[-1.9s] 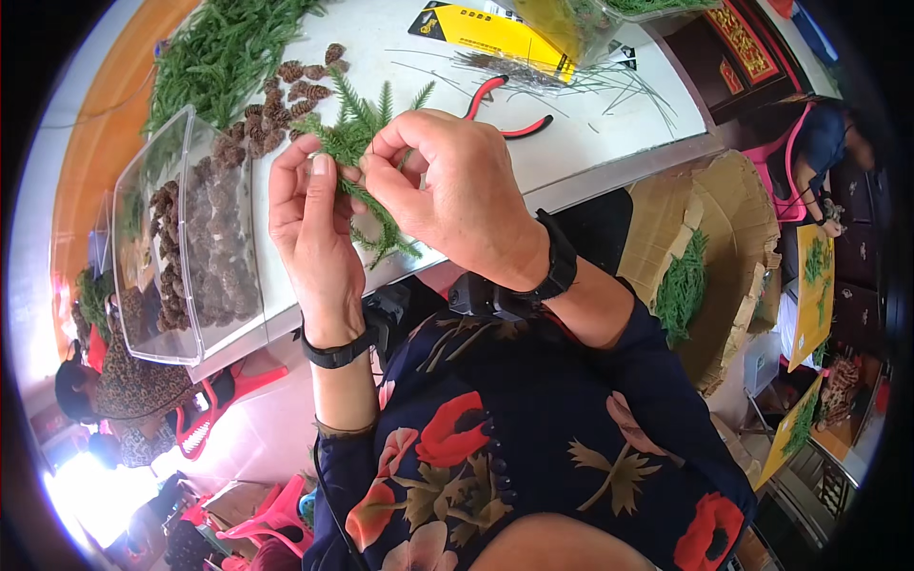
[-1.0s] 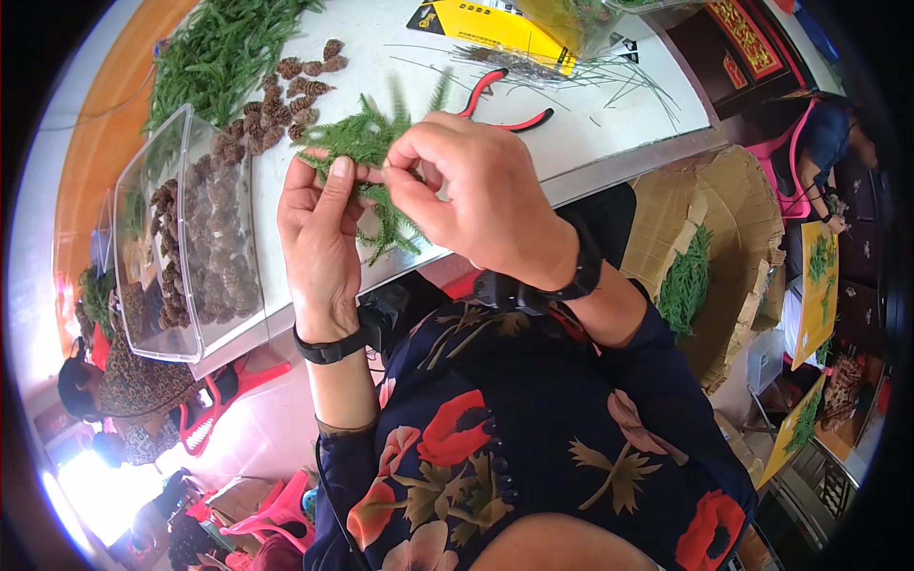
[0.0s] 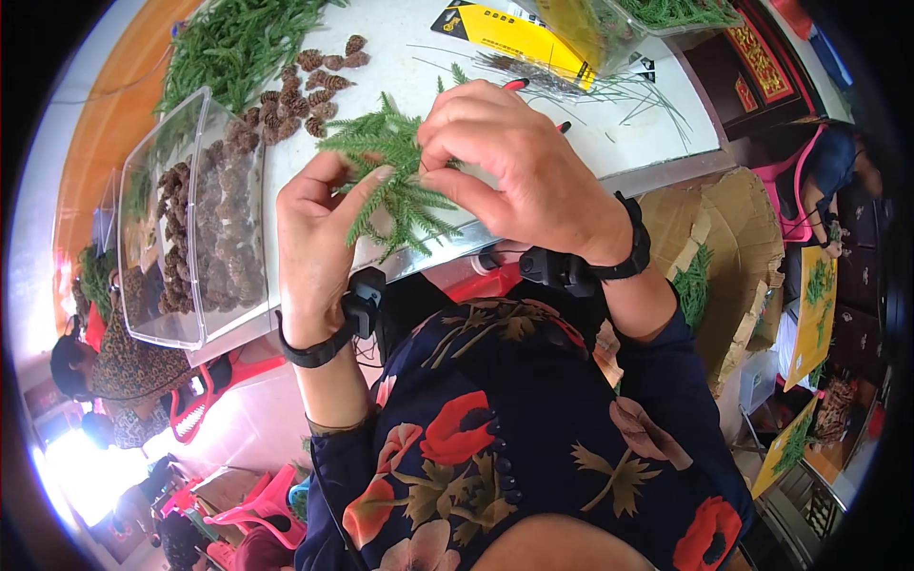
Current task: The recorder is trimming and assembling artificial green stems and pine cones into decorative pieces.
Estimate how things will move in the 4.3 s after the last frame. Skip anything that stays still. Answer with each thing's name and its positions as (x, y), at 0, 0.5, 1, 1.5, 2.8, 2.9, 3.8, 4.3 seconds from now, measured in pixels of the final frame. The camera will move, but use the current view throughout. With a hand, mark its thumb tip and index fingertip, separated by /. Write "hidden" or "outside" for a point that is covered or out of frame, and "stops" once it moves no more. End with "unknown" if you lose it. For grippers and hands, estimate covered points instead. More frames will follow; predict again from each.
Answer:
bunch of green sprigs: (377, 151) (389, 144) (390, 129) (392, 137) (388, 141) (369, 145) (359, 165) (362, 163)
brown pine cone: (443, 181) (449, 177) hidden hidden (458, 178) (478, 178) (484, 73) (484, 73)
left hand: (372, 171)/(365, 148) (364, 154)/(364, 142) (364, 155)/(355, 141) (372, 161)/(378, 144) (372, 173)/(325, 137) (345, 170)/(304, 139) (320, 181)/(296, 160) (338, 195)/(326, 174)
right hand: (435, 179)/(442, 167) (448, 161)/(453, 163) (439, 152)/(448, 147) (430, 156)/(439, 147) (454, 198)/(450, 167) (463, 194)/(462, 166) (364, 190)/(383, 179) (364, 186)/(372, 187)

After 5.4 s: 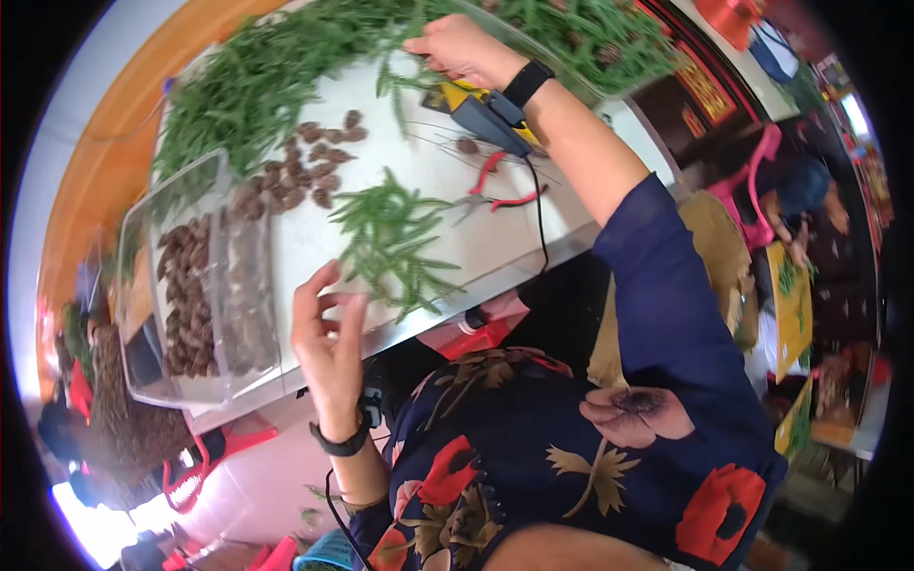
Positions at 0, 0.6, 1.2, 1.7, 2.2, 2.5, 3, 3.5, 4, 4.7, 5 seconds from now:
bunch of green sprigs: (383, 223) (383, 223) (383, 223) (383, 223) (383, 223) (372, 207) (355, 205) (373, 224) (371, 229) (365, 237) (366, 237)
brown pine cone: (467, 146) (467, 146) (467, 146) (464, 145) (462, 145) (466, 170) (443, 203) (438, 220) (417, 231) (396, 228) (396, 235)
single green sprig: (396, 77) (644, 152) stops
left hand: (360, 299)/(334, 267) (360, 271)/(344, 250) (350, 271)/(335, 252) (342, 248)/(337, 234) (362, 189)/(362, 179) (344, 194)/(337, 172) (333, 231)/(320, 214) (343, 243)/(334, 224) (342, 250)/(330, 230) (362, 274)/(349, 244) (364, 273)/(352, 238)
right hand: (401, 47)/(426, 56) (649, 138)/(660, 155) (597, 143)/(604, 147) (442, 145)/(442, 137) (459, 164)/(454, 150) (446, 189)/(441, 180) (424, 225)/(417, 207) (420, 237)/(410, 215) (418, 254)/(397, 222) (396, 239)/(389, 216) (396, 246)/(392, 221)

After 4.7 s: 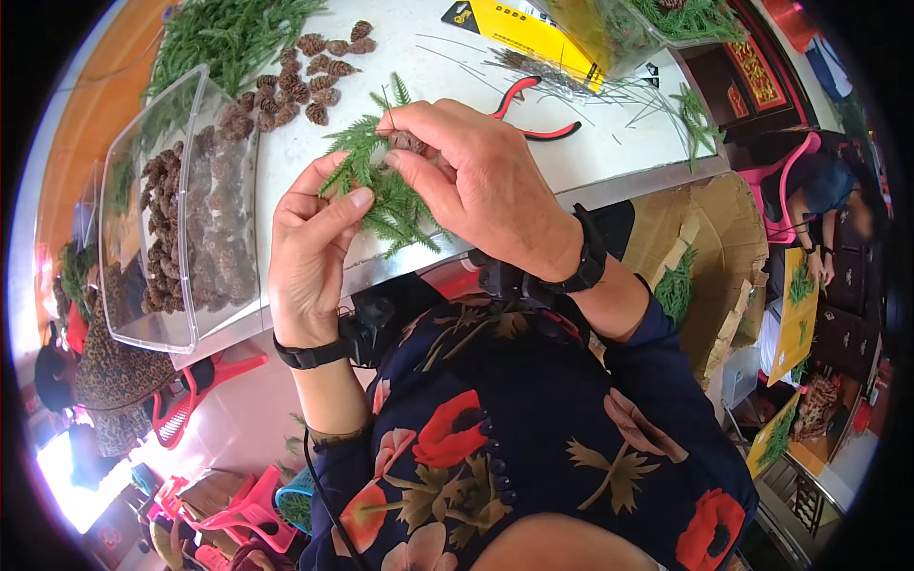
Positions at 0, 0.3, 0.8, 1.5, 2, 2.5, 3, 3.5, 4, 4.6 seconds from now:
bunch of green sprigs: (366, 151) (367, 151) (358, 153) (377, 152) (377, 162) (370, 162) (389, 154) (399, 218) (416, 229) (422, 259)
brown pine cone: (404, 143) (402, 150) (403, 185) (410, 186) (405, 197) (401, 195) (409, 183) (394, 212) (391, 233) (394, 254)
left hand: (358, 195)/(347, 158) (361, 194)/(353, 152) (352, 181)/(344, 167) (341, 184)/(357, 167) (339, 180)/(354, 172) (324, 187)/(337, 173) (384, 183)/(377, 177) (373, 193)/(372, 187) (370, 200)/(383, 194) (386, 205)/(403, 210)
right hand: (403, 156)/(398, 128) (402, 165)/(400, 134) (400, 207)/(401, 171) (404, 208)/(406, 169) (405, 214)/(403, 179) (401, 207)/(401, 172) (419, 199)/(415, 175) (425, 207)/(418, 178) (533, 119)/(509, 83) (556, 103)/(529, 85)

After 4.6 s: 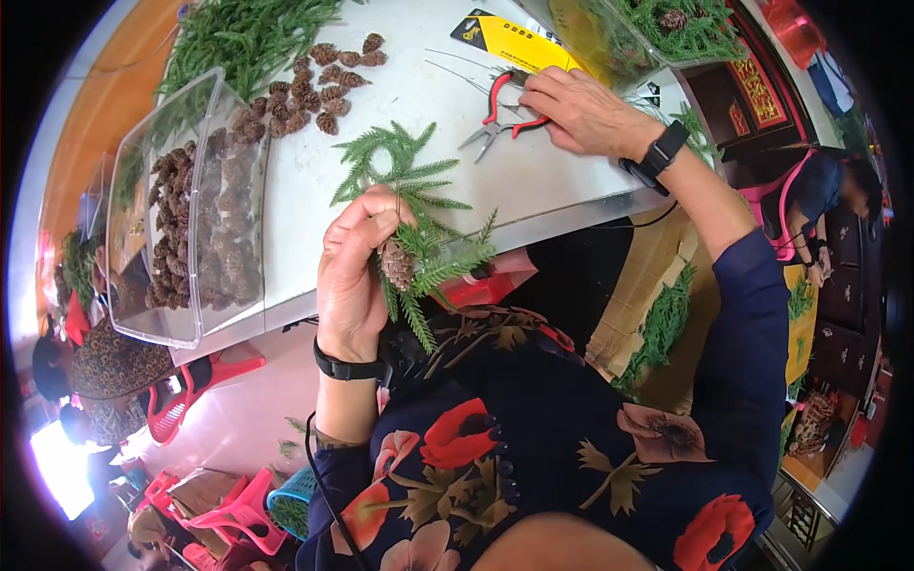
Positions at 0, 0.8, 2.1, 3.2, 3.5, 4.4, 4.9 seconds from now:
bunch of green sprigs: (423, 268) (428, 264) (459, 275) (435, 265) (424, 272) (420, 286) (422, 281)
brown pine cone: (396, 263) (409, 255) (450, 272) (416, 263) (405, 264) (405, 276) (402, 275)
left hand: (390, 216)/(406, 221) (398, 208)/(413, 209) (444, 224)/(452, 216) (418, 221)/(421, 220) (409, 216)/(422, 210) (415, 229)/(428, 222) (415, 230)/(423, 220)
right hand: (557, 121)/(532, 103) (418, 199)/(418, 200) (465, 204)/(473, 198) (510, 123)/(510, 102) (458, 217)/(425, 191) (457, 217)/(434, 206) (454, 215)/(438, 198)

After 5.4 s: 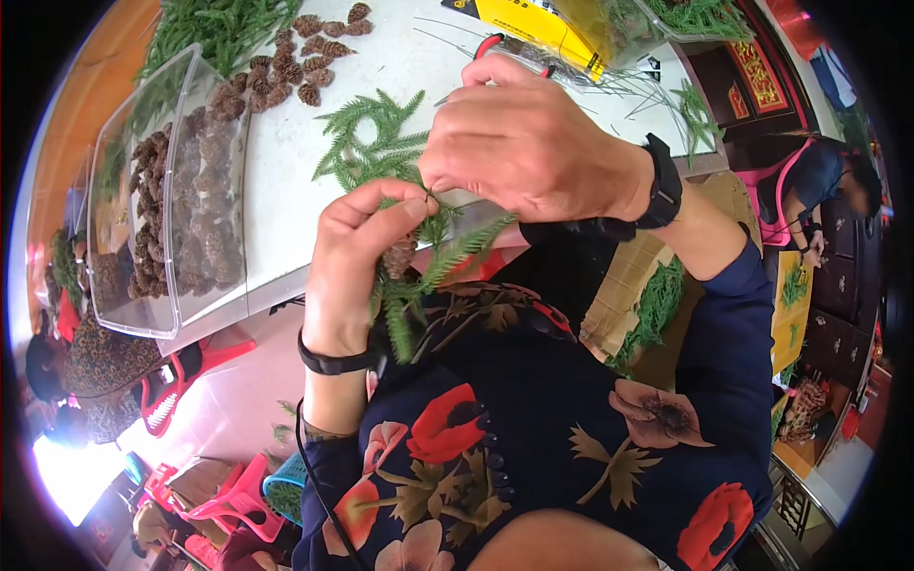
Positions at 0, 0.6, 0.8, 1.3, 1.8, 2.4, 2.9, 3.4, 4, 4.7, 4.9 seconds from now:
red-handled pliers: (488, 57) (488, 57) (488, 57) (487, 36) (450, 83) (500, 78) (471, 163) (478, 169) (490, 137) (470, 164) (477, 168)
bunch of green sprigs: (420, 263) (422, 237) (407, 241) (409, 232) (450, 245) (420, 216) (412, 216) (412, 219) (421, 209) (416, 214) (417, 217)
brown pine cone: (398, 256) (397, 241) (379, 240) (385, 228) (424, 231) (397, 212) (392, 211) (390, 213) (407, 195) (398, 201) (401, 203)
left hand: (416, 209)/(425, 200) (395, 193)/(401, 186) (377, 194)/(385, 184) (380, 186)/(388, 176) (434, 190)/(438, 184) (395, 170)/(397, 167) (378, 165)/(381, 153) (378, 171)/(384, 159) (396, 173)/(415, 157) (385, 174)/(392, 159) (393, 176)/(400, 162)
right hand: (450, 182)/(441, 174) (438, 159)/(437, 153) (517, 82)/(513, 69) (512, 58)/(528, 61) (480, 125)/(459, 137) (481, 127)/(469, 134) (477, 197)/(487, 175) (471, 203)/(487, 180) (513, 128)/(515, 113) (491, 197)/(468, 167) (498, 208)/(473, 185)

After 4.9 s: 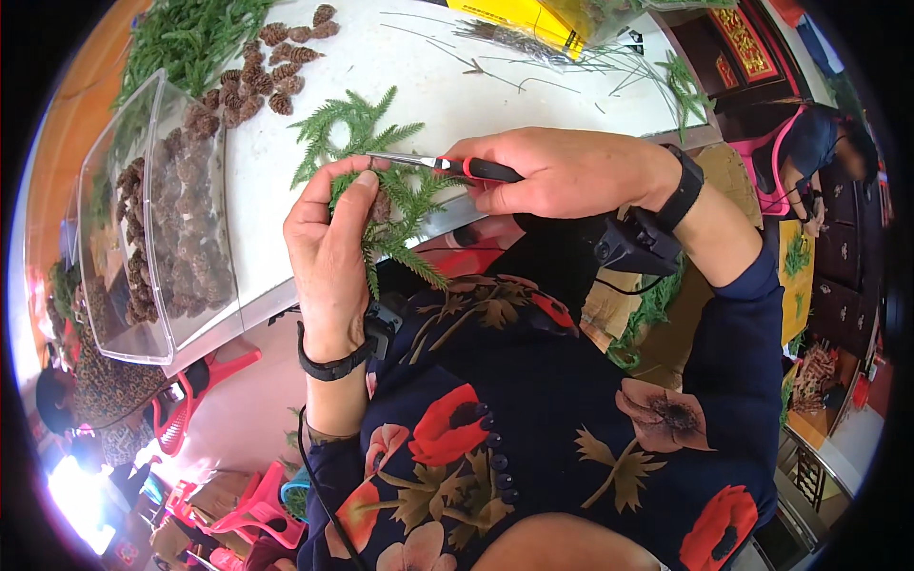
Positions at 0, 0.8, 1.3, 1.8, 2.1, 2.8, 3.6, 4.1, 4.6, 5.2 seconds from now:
red-handled pliers: (446, 166) (437, 173) (437, 161) (450, 183) (464, 86) hidden outside (492, 114) stops
bunch of green sprigs: (397, 218) (394, 227) (398, 219) (399, 238) (419, 213) outside hidden hidden hidden hidden
brown pine cone: (380, 206) (377, 212) (386, 205) (382, 224) (398, 207) outside hidden hidden hidden hidden
brown pine cone: hidden hidden hidden hidden hidden hidden hidden hidden (287, 122) (316, 177)
left hand: (368, 179)/(375, 163) (363, 171)/(373, 163) (368, 172)/(387, 164) (365, 187)/(394, 167) (377, 172)/(394, 162) (351, 177)/(301, 131) (291, 120)/(285, 109) (299, 54)/(297, 44) (282, 121)/(285, 113) (291, 190)/(300, 170)
right hand: (481, 202)/(454, 180) (480, 207)/(477, 180) (476, 199)/(468, 175) (480, 200)/(466, 176) (467, 146)/(454, 128) outside (562, 21)/outside (497, 146)/(507, 105) (461, 56)/(471, 49) (410, 15)/(424, 10)

